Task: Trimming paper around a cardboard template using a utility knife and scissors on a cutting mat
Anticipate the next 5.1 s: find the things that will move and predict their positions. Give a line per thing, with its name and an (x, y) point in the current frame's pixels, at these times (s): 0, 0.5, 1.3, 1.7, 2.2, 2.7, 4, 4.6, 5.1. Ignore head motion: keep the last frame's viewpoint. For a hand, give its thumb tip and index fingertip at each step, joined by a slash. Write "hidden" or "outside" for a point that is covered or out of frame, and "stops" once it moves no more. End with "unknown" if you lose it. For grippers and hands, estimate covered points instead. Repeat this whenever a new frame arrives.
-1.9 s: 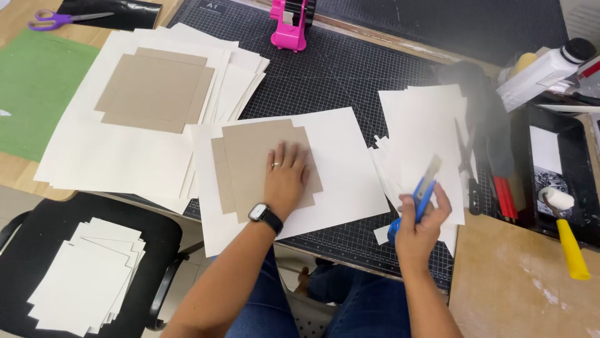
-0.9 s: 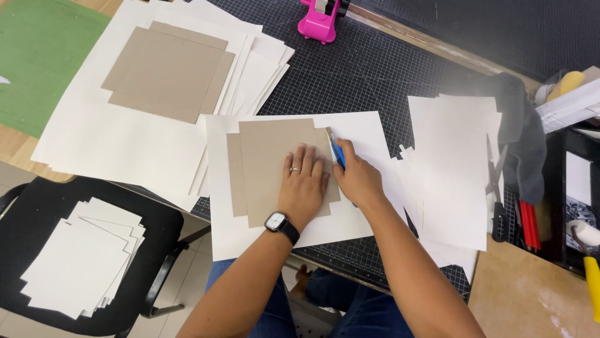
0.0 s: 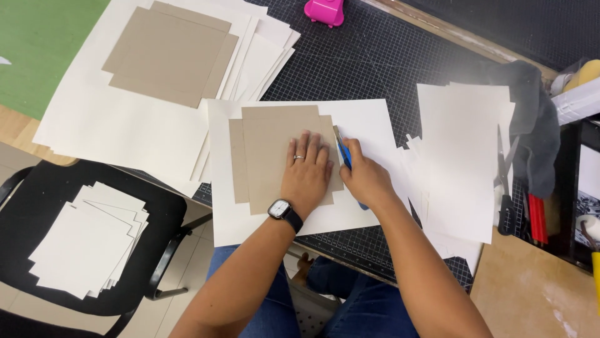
blue utility knife: (346, 157) (355, 198) (376, 277) (350, 230) (345, 228) (347, 240) (373, 199) (428, 208) (387, 168)
brown cardboard template with white paper backing: (286, 160) (285, 159) (285, 158) (285, 158) (286, 158) (286, 158) (282, 158) (322, 171) (322, 169)
left hand: (332, 164)/(326, 146) (331, 164)/(325, 147) (330, 162)/(326, 148) (330, 162)/(325, 147) (332, 164)/(326, 148) (331, 161)/(326, 148) (242, 195)/(239, 203) (378, 260)/(391, 267) (361, 183)/(364, 165)
right hand: (345, 167)/(344, 147) (355, 212)/(352, 189) (374, 297)/(374, 261) (343, 242)/(351, 216) (341, 244)/(344, 218) (346, 257)/(347, 226) (363, 209)/(376, 178) (418, 216)/(438, 191) (378, 176)/(387, 155)

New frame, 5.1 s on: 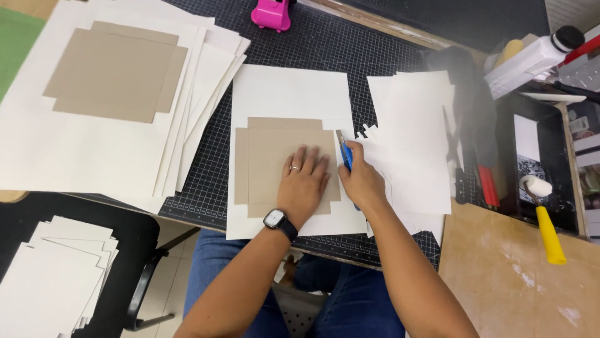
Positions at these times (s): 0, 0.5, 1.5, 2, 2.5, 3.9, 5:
blue utility knife: (348, 158) (344, 158) (349, 212) (359, 273) (347, 242) (347, 279) (361, 190)
left hand: (326, 176)/(327, 158) (327, 177)/(326, 159) (328, 175)/(326, 159) (328, 173)/(325, 158) (329, 174)/(326, 158) (328, 175)/(327, 158) (260, 173)/(243, 152)
right hand: (341, 167)/(346, 146) (339, 167)/(343, 148) (349, 227)/(348, 206) (354, 287)/(358, 254) (342, 254)/(349, 229) (346, 296)/(345, 264) (348, 201)/(364, 179)

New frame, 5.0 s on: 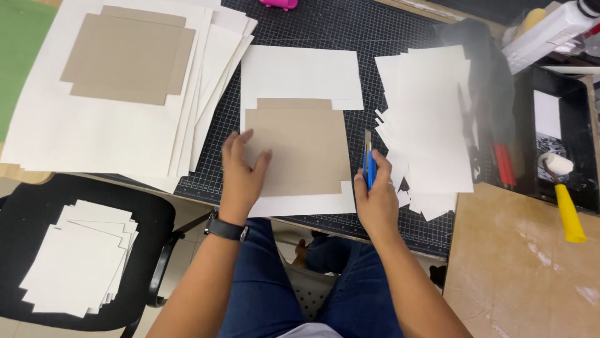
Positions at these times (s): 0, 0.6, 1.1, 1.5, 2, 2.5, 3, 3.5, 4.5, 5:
blue utility knife: (370, 167) (382, 134) (410, 148) (399, 162) (390, 163) (363, 141) (358, 191) (339, 217) (356, 247) (326, 218)
brown cardboard template with white paper backing: (296, 148) (313, 137) (294, 148) (317, 168) (314, 158) (295, 147) (343, 137) (340, 139) stops
large white paper offcut: hidden hidden hidden hidden hidden hidden hidden (264, 164) (264, 166) (266, 182)
left hand: (270, 154)/(253, 134) (273, 144)/(270, 145) (288, 205)/(291, 208) (304, 203)/(326, 226) (257, 176)/(253, 175) (256, 187)/(260, 208) (317, 216)/(344, 244) (308, 186)/(311, 162) (305, 189)/(307, 163) (276, 249)/(289, 223)
right hand: (358, 179)/(373, 157) (372, 138)/(388, 115) (406, 146)/(425, 129) (391, 161)/(407, 142) (382, 166)/(398, 145) (355, 144)/(368, 121) (349, 201)/(357, 176) (335, 230)/(335, 201) (359, 263)/(353, 231) (309, 221)/(322, 217)

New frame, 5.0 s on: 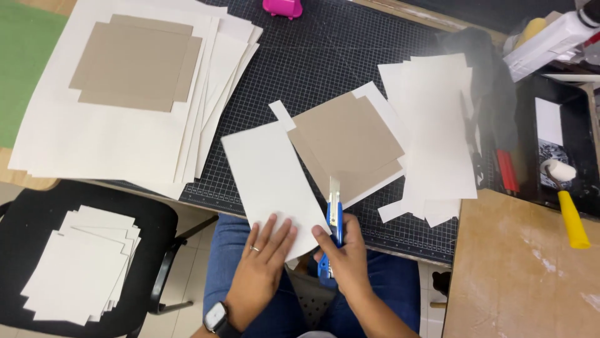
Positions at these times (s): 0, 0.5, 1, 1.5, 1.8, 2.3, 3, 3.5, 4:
blue utility knife: (333, 225) (497, 201) (507, 210) (356, 146) (353, 144) (351, 144) (364, 196) (372, 234) (398, 221)
brown cardboard template with white paper backing: (346, 147) (347, 147) (307, 148) (297, 158) stops
large white paper offcut: (274, 188) (445, 139) (440, 131) stops
left hand: (282, 255)/(296, 229) (384, 172)/(391, 160) (356, 174)/(358, 166) (338, 166)/(335, 147) (338, 166)/(334, 147) (337, 165)/(333, 146) stops
right hand: (316, 228)/(328, 223) (472, 191)/(497, 198) (492, 206)/(512, 205) (352, 157)/(356, 133) (349, 152)/(352, 130) (351, 156)/(349, 136) (365, 216)/(361, 194) (371, 256)/(371, 221) (392, 237)/(396, 207)

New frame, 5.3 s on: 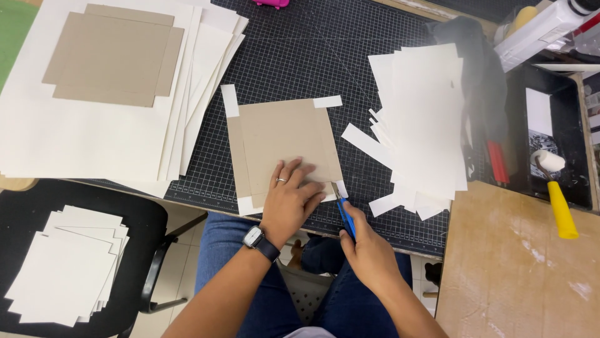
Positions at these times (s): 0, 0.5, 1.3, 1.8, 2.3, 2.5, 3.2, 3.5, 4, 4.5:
blue utility knife: (346, 216) (356, 238) (370, 190) (362, 167) (362, 152) (346, 150) (338, 148) (336, 150) (344, 194) (358, 244)
brown cardboard template with white paper backing: (284, 152) (284, 153) (295, 163) (291, 164) (281, 163) stops
left hand: (324, 195)/(321, 190) (326, 191)/(320, 191) (274, 138)/(259, 129) (256, 164)/(224, 142) (240, 169)/(213, 138) (254, 156)/(243, 133) (320, 158)/(318, 145) stops
right hand: (342, 233)/(345, 203) (356, 256)/(353, 225) (367, 189)/(386, 177) (356, 175)/(365, 153) (355, 163)/(364, 141) (340, 160)/(345, 136) (336, 160)/(335, 139) (337, 164)/(334, 145) (347, 214)/(342, 191) (359, 267)/(357, 235)

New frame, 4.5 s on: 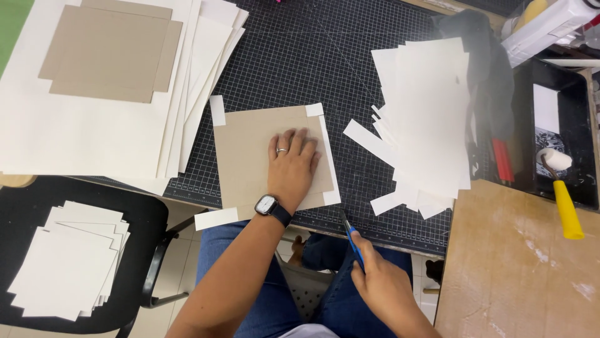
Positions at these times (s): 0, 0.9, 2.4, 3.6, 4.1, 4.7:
blue utility knife: (355, 244) (383, 181) (336, 226) (367, 223) (355, 192) (332, 229)
brown cardboard template with white paper backing: (273, 161) (273, 162) (273, 159) (273, 160) (291, 153) (304, 143)
left hand: (318, 154)/(313, 144) (301, 156)/(298, 143) (318, 202)/(315, 195) (310, 198)/(308, 185) (253, 112)/(238, 103) (295, 192)/(295, 173)
right hand: (356, 267)/(354, 235) (374, 193)/(387, 168) (332, 243)/(336, 216) (358, 240)/(368, 212) (343, 205)/(360, 177) (331, 243)/(326, 215)

